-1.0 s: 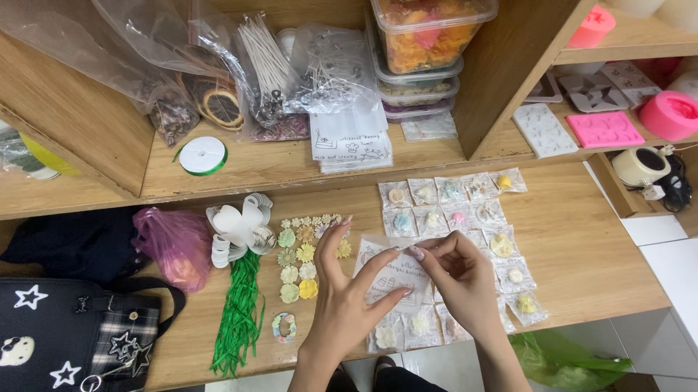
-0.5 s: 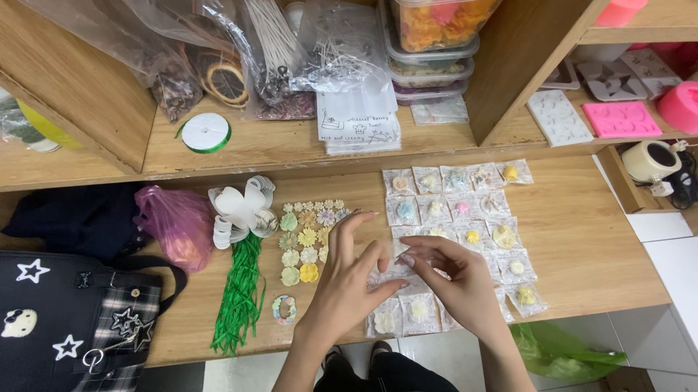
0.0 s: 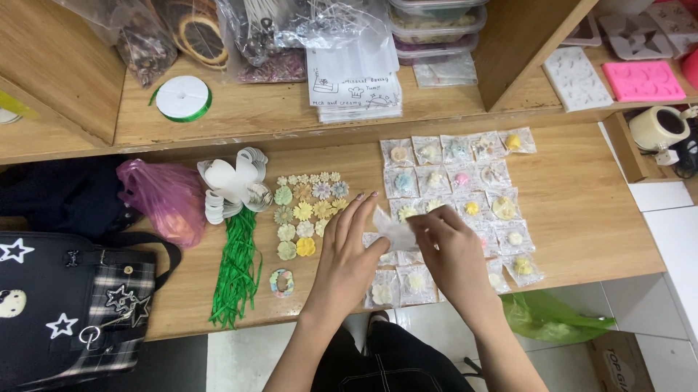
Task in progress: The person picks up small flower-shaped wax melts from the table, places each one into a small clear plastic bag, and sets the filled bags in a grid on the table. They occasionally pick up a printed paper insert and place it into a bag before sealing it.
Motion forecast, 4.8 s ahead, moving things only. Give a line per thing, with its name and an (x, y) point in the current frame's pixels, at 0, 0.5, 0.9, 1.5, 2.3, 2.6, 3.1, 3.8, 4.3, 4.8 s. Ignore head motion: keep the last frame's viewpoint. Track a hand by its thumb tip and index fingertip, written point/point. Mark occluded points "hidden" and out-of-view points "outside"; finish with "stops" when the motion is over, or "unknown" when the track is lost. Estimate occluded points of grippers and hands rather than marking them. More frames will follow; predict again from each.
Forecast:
small clear printed plastic bag: (395, 232) (390, 230) (384, 224) (386, 245) (390, 264) (386, 259) (389, 258) (404, 258) (414, 254) (416, 258)
pale yellow-green flower wax melt: (323, 228) (323, 228) (323, 228) (323, 228) (323, 228) (323, 228) (323, 228) (323, 228) (339, 224) (389, 257)
left hand: (370, 254)/(383, 245) (381, 256)/(385, 240) (374, 253)/(375, 245) (380, 267)/(376, 258) (371, 284)/(375, 278) (370, 282)/(375, 278) (381, 280)/(383, 256) (339, 252)/(320, 227) (352, 242)/(336, 224) (417, 296)/(405, 265)
right hand: (413, 236)/(405, 225) (399, 240)/(399, 222) (398, 239)/(397, 232) (399, 237)/(406, 234) (394, 254)/(400, 249) (391, 247)/(389, 241) (398, 247)/(392, 242) (415, 253)/(407, 248) (428, 252)/(422, 245) (426, 248)/(420, 241)

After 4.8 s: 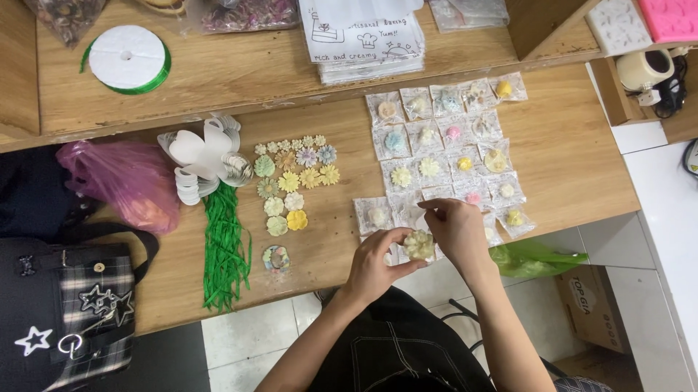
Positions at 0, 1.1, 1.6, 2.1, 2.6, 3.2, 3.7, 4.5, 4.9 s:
small clear printed plastic bag: (419, 223) (408, 246) (406, 255) (414, 256) (399, 236) (397, 243) (391, 237) (398, 240) (392, 248)
pale yellow-green flower wax melt: (419, 244) (409, 250) (417, 266) (429, 259) hidden hidden hidden (420, 224) (406, 233)
left hand: (422, 263)/(409, 232) (416, 261)/(395, 232) (397, 275)/(365, 213) (403, 281)/(410, 258) (377, 228)/(380, 236) (364, 222)/(371, 206) (375, 222)/(369, 203) (369, 226)/(379, 221) (374, 238)/(383, 230)
right hand: (430, 212)/(422, 204) (423, 242)/(416, 231) (423, 247)/(413, 234) (444, 231)/(426, 210) (421, 223)/(411, 217) (424, 213)/(414, 203) (417, 220)/(414, 196) (424, 221)/(425, 213) (410, 227)/(412, 228)

